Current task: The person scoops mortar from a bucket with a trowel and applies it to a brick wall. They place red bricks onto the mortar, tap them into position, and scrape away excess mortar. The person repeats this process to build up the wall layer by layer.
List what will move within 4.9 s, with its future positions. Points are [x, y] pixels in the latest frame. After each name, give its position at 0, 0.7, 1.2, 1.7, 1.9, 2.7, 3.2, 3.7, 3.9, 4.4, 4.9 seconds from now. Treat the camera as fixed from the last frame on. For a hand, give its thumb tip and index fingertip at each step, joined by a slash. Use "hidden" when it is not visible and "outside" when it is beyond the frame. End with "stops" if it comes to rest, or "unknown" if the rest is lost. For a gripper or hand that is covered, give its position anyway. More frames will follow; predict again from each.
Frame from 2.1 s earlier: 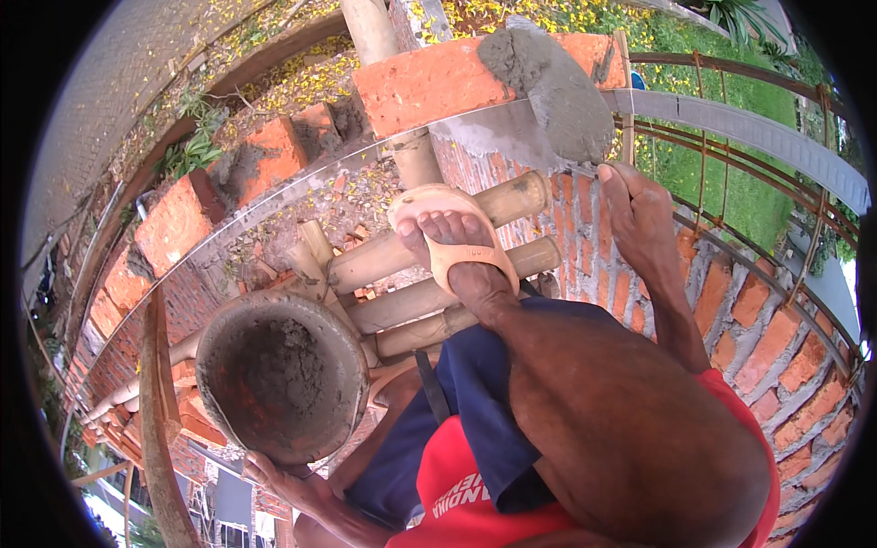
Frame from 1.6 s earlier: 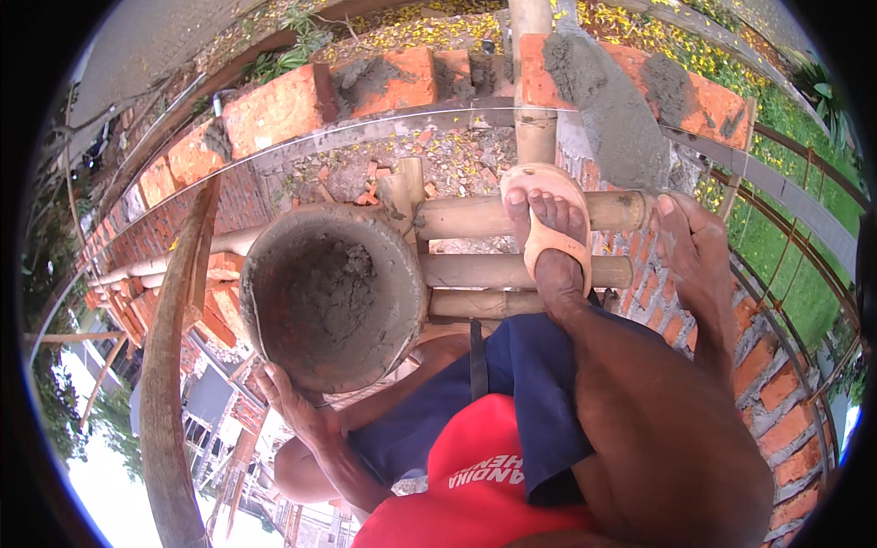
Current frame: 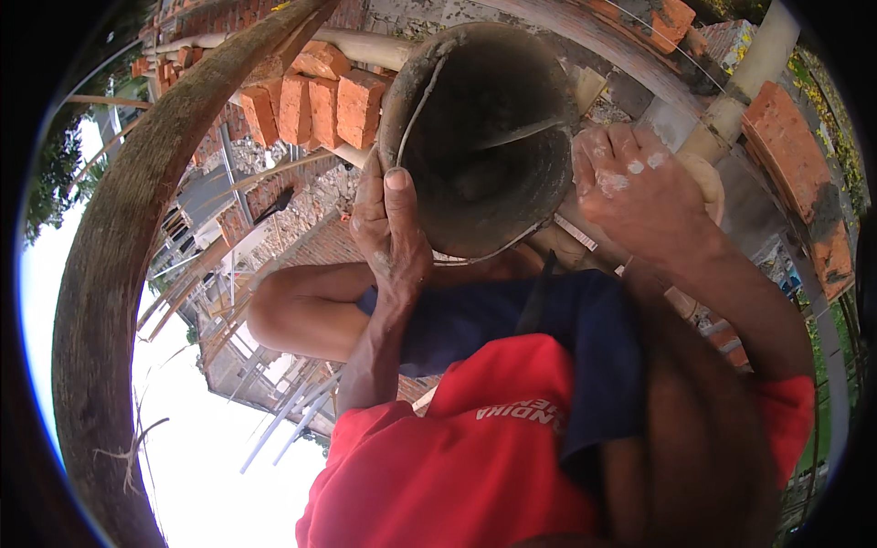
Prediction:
steel trowel with wooden handle: [534, 132] [551, 136] [546, 131] [556, 155] [518, 176] [723, 97] [721, 36] [726, 52] [714, 50] [717, 50] [486, 62]
mortar bucket with wire handle: [480, 140] [484, 136] [482, 138] [486, 139] [484, 139] [403, 124] stops
left hand: [394, 168]/[383, 142] [399, 173]/[392, 139] [395, 176]/[390, 147] [400, 178]/[392, 144] [396, 178]/[391, 146] [301, 172]/[280, 155] [575, 7]/[587, 16] [587, 20]/[610, 10] [578, 12]/[604, 4] [554, 15]/outside [578, 40]/[598, 27]
right hand: [593, 175]/[593, 150] [591, 189]/[597, 185] [599, 187]/[595, 155] [604, 196]/[614, 191] [567, 206]/[586, 209] [771, 195]/[780, 179] [749, 116]/[762, 96] [776, 128]/[777, 136] [768, 119]/[772, 129] [786, 122]/[778, 123] [595, 130]/[588, 85]

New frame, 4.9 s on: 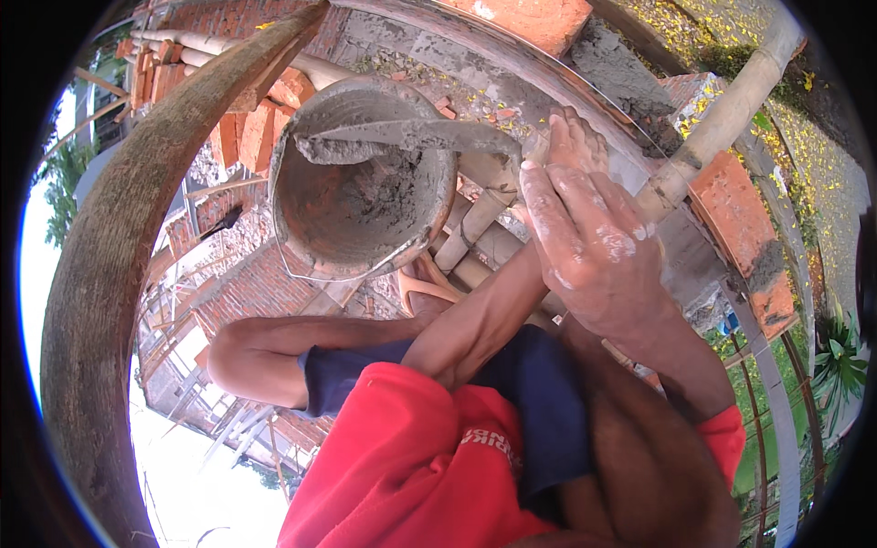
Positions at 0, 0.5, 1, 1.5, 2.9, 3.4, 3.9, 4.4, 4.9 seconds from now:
steel trowel with wooden handle: [452, 137] [531, 176] [572, 242] [588, 234] [617, 151] [626, 184] [646, 229] stops
red brick: hidden hidden [255, 124] [250, 125] [262, 203] [302, 229] [678, 93] [654, 110] [644, 99]
left hand: [541, 109]/[562, 94] [224, 150]/[237, 138] [252, 135]/[239, 134] [252, 140]/[236, 142] [269, 246]/[231, 179] [288, 269]/[269, 170] [634, 86]/[691, 28] [628, 105]/[673, 68] [620, 91]/[654, 51]
right hand: [545, 210]/[545, 169] [602, 255]/[608, 227] [602, 315]/[600, 304] [610, 300]/[602, 310] [612, 219]/[616, 224] [638, 250]/[640, 254] [655, 274]/[632, 294] stops

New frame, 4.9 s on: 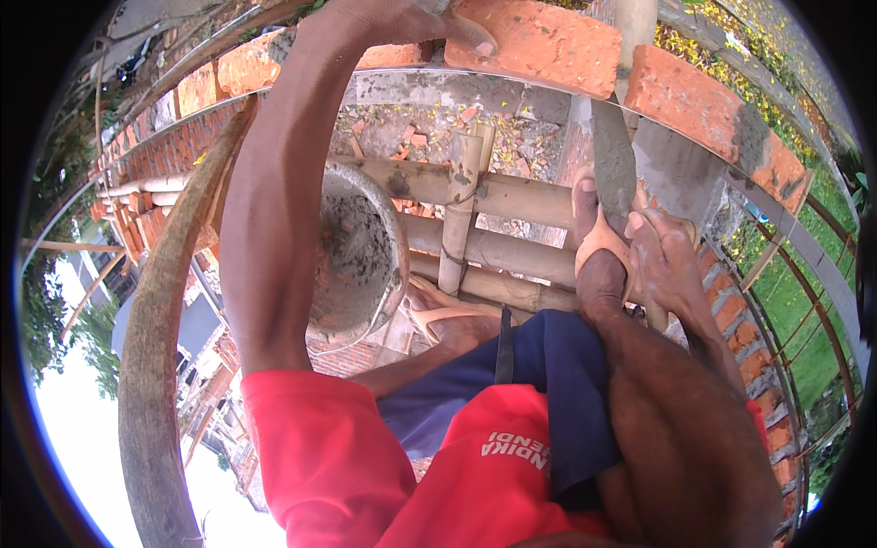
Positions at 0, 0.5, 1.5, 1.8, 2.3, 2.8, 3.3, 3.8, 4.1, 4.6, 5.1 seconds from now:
steel trowel with wooden handle: [615, 167] [616, 163] [509, 80] [499, 89] outside [553, 2] outside outside outside [571, 116] [551, 98]
left hand: [494, 55]/outside [457, 38]/[440, 32] [461, 41]/outside [455, 50]/[454, 3] [453, 81]/[466, 41] [521, 88]/[482, 45] [525, 84]/[481, 45] [444, 60]/[454, 37] [448, 56]/[404, 17] [438, 47]/outside [448, 40]/outside
right hand: [637, 214]/[633, 236] [636, 212]/[634, 235] [544, 114]/[533, 158] [532, 129]/[520, 171] [664, 13]/[673, 5] [618, 5]/[630, 2] outside outside [645, 41]/[651, 13] [615, 180]/[624, 162] [585, 167]/[598, 133]

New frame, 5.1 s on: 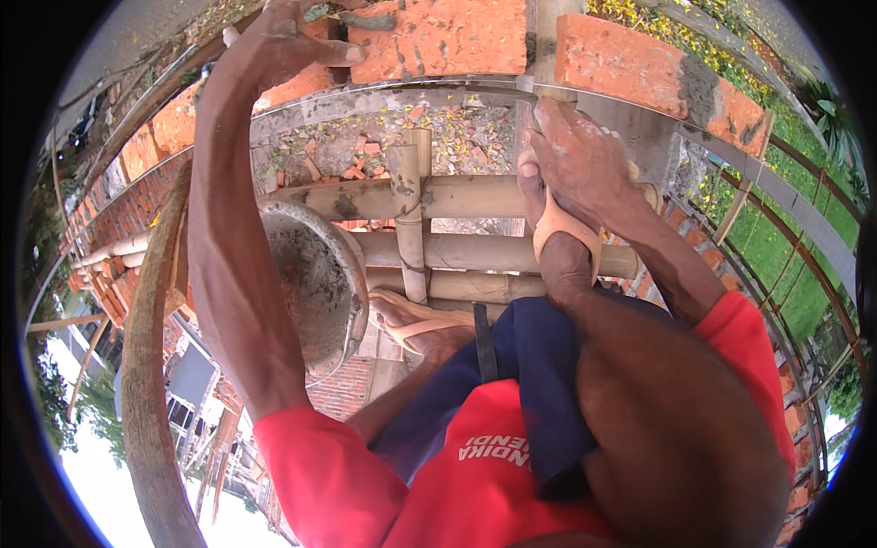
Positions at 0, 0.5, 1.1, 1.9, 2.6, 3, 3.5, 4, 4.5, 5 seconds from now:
steel trowel with wooden handle: [480, 89] [527, 93] [545, 118] [555, 108] hidden hidden [577, 153] [594, 67] [552, 61] [655, 42]
red brick: [436, 37] [428, 42] [441, 59] [454, 51] [446, 44] [442, 38] stops
left hand: [360, 55]/[359, 0] [355, 62]/[347, 9] [357, 58]/[352, 5] [359, 51]/outside [374, 50]/outside [370, 36]/[374, 4] [408, 26]/outside [406, 37]/outside [405, 38]/[414, 4] [412, 25]/outside
right hand: [528, 152]/[535, 115] [542, 148]/[553, 113] [578, 161]/[588, 136] [551, 142]/[568, 131] unknown

